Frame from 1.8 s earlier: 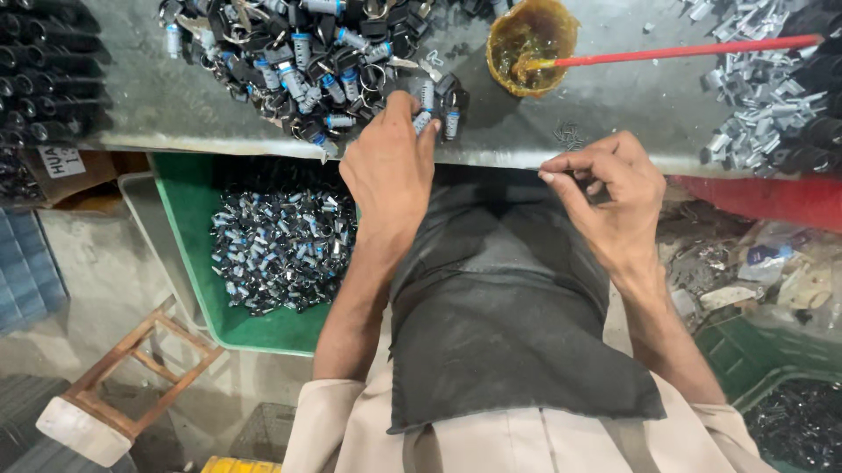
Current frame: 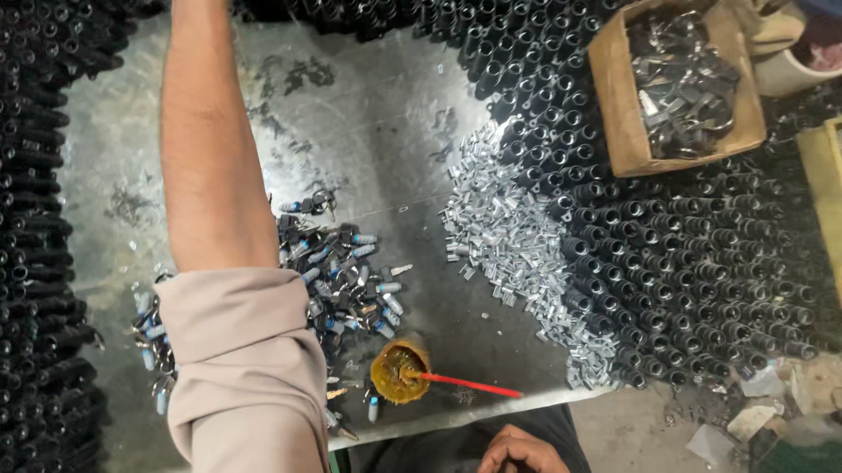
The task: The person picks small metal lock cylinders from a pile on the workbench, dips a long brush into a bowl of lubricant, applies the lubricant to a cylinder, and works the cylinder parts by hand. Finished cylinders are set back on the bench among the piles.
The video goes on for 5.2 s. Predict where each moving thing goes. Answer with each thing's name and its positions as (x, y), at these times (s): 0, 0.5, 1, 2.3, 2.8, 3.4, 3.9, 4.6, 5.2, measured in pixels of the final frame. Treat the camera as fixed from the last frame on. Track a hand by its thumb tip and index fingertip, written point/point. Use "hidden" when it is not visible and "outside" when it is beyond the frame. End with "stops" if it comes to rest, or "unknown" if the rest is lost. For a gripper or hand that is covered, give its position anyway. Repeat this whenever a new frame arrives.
red-handled brush: (460, 382) (460, 382) (460, 382) (460, 382) (460, 382) (460, 382) (460, 382) (494, 415) (471, 413)
grey lock cylinder with keys: hidden hidden hidden (418, 423) (427, 453) (425, 463) outside (405, 385) hidden
right hand: (484, 459)/(477, 469) outside (516, 455)/(525, 456) (459, 424)/(459, 418) (444, 459)/(452, 454) (440, 469)/(447, 462) outside/(451, 462) (506, 395)/(509, 384) (450, 439)/(432, 415)

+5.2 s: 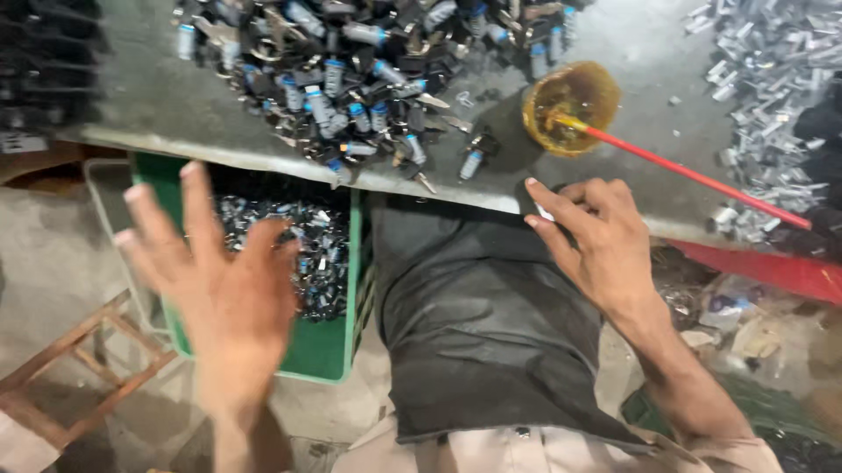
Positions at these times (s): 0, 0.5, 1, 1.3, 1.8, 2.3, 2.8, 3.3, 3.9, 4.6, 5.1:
grey lock cylinder with keys: (471, 163) (471, 157) (400, 170) (401, 179) (466, 233) (490, 244) (525, 249) (488, 224) (468, 179) (493, 224) (502, 233)
left hand: (304, 244)/(287, 237) (472, 171)/(451, 154) (383, 191)/(397, 171) (358, 205)/(365, 170) (454, 249)/(468, 230) (479, 256)/(492, 239) (509, 259)/(527, 242) (483, 236)/(490, 216) (471, 190)/(470, 173) (483, 235)/(493, 215) (487, 240)/(510, 227)
right hand: (535, 223)/(532, 188) (542, 210)/(545, 199) (491, 184)/(495, 171) (442, 198)/(450, 196) (477, 246)/(494, 240) (501, 256)/(518, 253) (522, 256)/(543, 228) (500, 236)/(508, 232) (530, 217)/(527, 192) (512, 241)/(524, 230) (509, 243)/(530, 232)

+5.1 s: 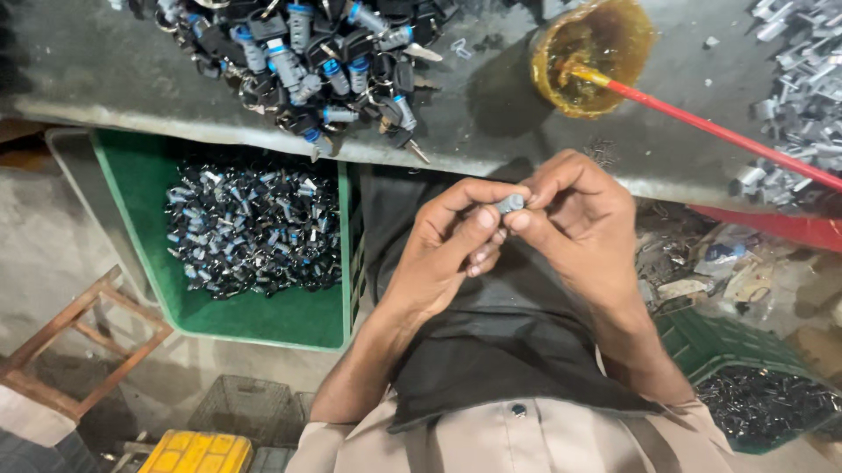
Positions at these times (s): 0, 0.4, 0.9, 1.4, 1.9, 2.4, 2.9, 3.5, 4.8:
red-handled brush: (717, 130) (741, 129) (774, 102) (702, 122) (702, 122) (702, 122) (702, 122) (702, 122) (719, 119)
grey lock cylinder with keys: (509, 204) (538, 129) (553, 111) hidden hidden hidden hidden hidden hidden
grey lock cylinder with keys: (404, 113) (404, 113) (404, 113) (404, 113) (421, 138) (434, 96) stops
grey lock cylinder with keys: hidden hidden hidden hidden hidden hidden hidden (506, 178) (528, 117)
left hand: (493, 214)/(518, 197) (509, 150)/(524, 137) (511, 135)/(541, 125) (273, 195)/(249, 186) (446, 145)/(433, 125) (538, 170)/(532, 174) (406, 10)/outside (480, 172)/(507, 180) (505, 135)/(519, 122)
right hand: (517, 215)/(541, 202) (731, 130)/(756, 121) (786, 107)/(785, 88) (583, 195)/(587, 156) (562, 196)/(563, 174) (552, 175)/(564, 161) (579, 187)/(589, 189) (555, 201)/(567, 191) (713, 123)/(737, 109)

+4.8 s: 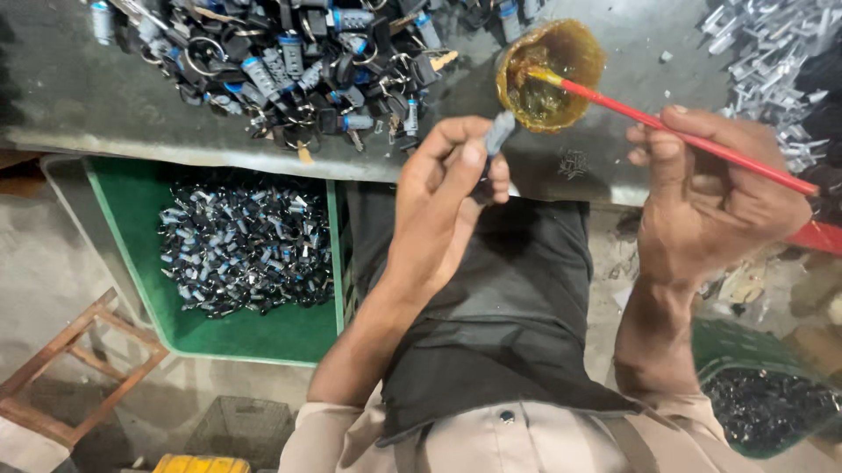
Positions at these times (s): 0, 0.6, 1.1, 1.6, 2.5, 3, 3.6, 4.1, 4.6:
red-handled brush: (671, 130) (675, 147) (661, 159) (661, 159) (661, 159) (661, 159) (661, 159) (702, 140) (692, 110)
grey lock cylinder with keys: (410, 118) (410, 118) (410, 117) (425, 140) stops
grey lock cylinder with keys: (497, 133) (467, 178) hidden hidden hidden hidden hidden hidden hidden
grey lock cylinder with keys: hidden hidden hidden (401, 134) (355, 150) (495, 202) (502, 201) (516, 123) hidden
left hand: (476, 151)/(489, 137) (444, 191)/(469, 180) (424, 147)/(393, 125) (400, 145)/(386, 122) (398, 118)/(368, 68) (488, 221)/(500, 190) (478, 222)/(493, 193) (481, 143)/(506, 132) (355, 238)/(343, 220)
right hand: (671, 133)/(690, 119) (653, 159)/(651, 139) (513, 211)/(515, 172) (519, 211)/(537, 206) (515, 220)/(526, 212) (505, 214)/(523, 212) (592, 197)/(634, 149) (748, 145)/(739, 141) (596, 176)/(586, 159)

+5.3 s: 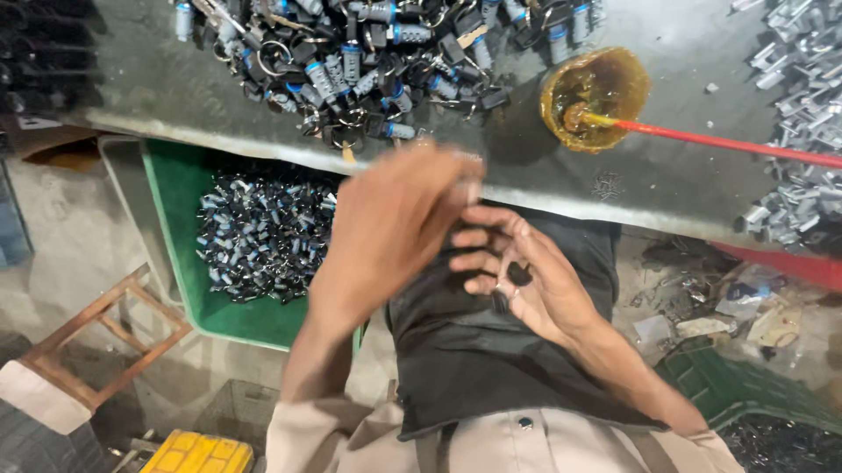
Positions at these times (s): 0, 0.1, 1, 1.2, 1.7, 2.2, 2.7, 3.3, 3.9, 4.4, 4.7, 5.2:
black-headed keys on a ring: (510, 282) (504, 283) (699, 255) outside hidden hidden hidden hidden hidden hidden hidden hidden
grey lock cylinder with keys: hidden hidden hidden hidden (377, 138) (476, 203) (492, 200) (516, 199) (473, 186) (522, 208) (525, 212) (530, 212)
left hand: (465, 196)/(466, 174) (471, 132)/(465, 108) (465, 99)/(461, 78) (462, 103)/(461, 82) (391, 155)/(388, 128) (486, 210)/(492, 197) (502, 209)/(518, 190) (520, 212)/(534, 193) (482, 192)/(493, 177) (516, 221)/(532, 193) (517, 222)/(536, 205) (519, 226)/(536, 201)
right hand: (523, 228)/(472, 220) (518, 239)/(471, 237) (732, 268)/(691, 214) outside (662, 244)/(671, 213) (579, 219)/(591, 180) (561, 216)/(556, 191) (561, 193)/(558, 179) (561, 213)/(562, 184) (552, 235)/(561, 226) (572, 216)/(571, 223) (538, 228)/(556, 220)

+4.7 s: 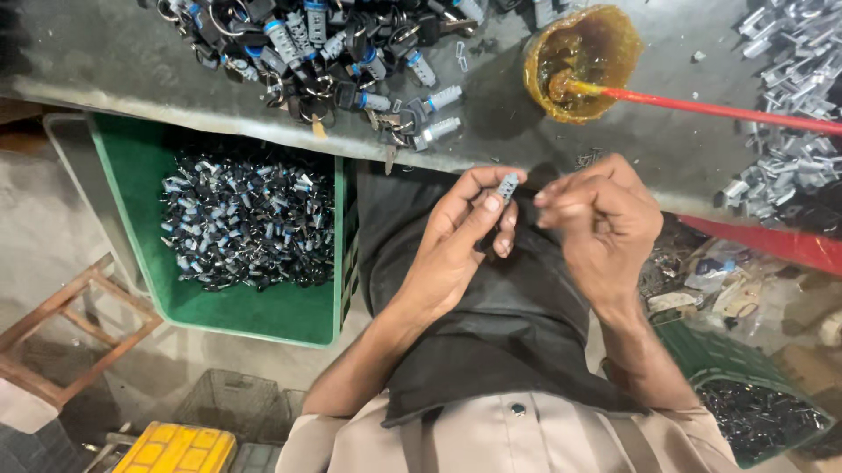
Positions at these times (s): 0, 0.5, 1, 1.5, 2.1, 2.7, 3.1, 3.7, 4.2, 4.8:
grey lock cylinder with keys: (507, 188) (512, 187) (527, 197) (528, 213) (519, 210) (522, 215) (519, 215) (525, 219) (512, 193) (516, 204)
left hand: (499, 199)/(518, 180) (501, 202)/(518, 177) (513, 210)/(536, 188) (509, 219)/(536, 204) (505, 214)/(527, 200) (507, 221)/(528, 207) (504, 217)/(526, 205) (510, 218)/(533, 207) (502, 209)/(518, 180) (502, 216)/(522, 195)
right hand: (554, 191)/(553, 200) (520, 204)/(539, 195) (533, 203)/(560, 202) (526, 220)/(557, 217) (516, 219)/(547, 216) (518, 226)/(552, 221) (518, 225)/(552, 223) (522, 228)/(557, 223) (540, 207)/(554, 203) (525, 221)/(545, 216)

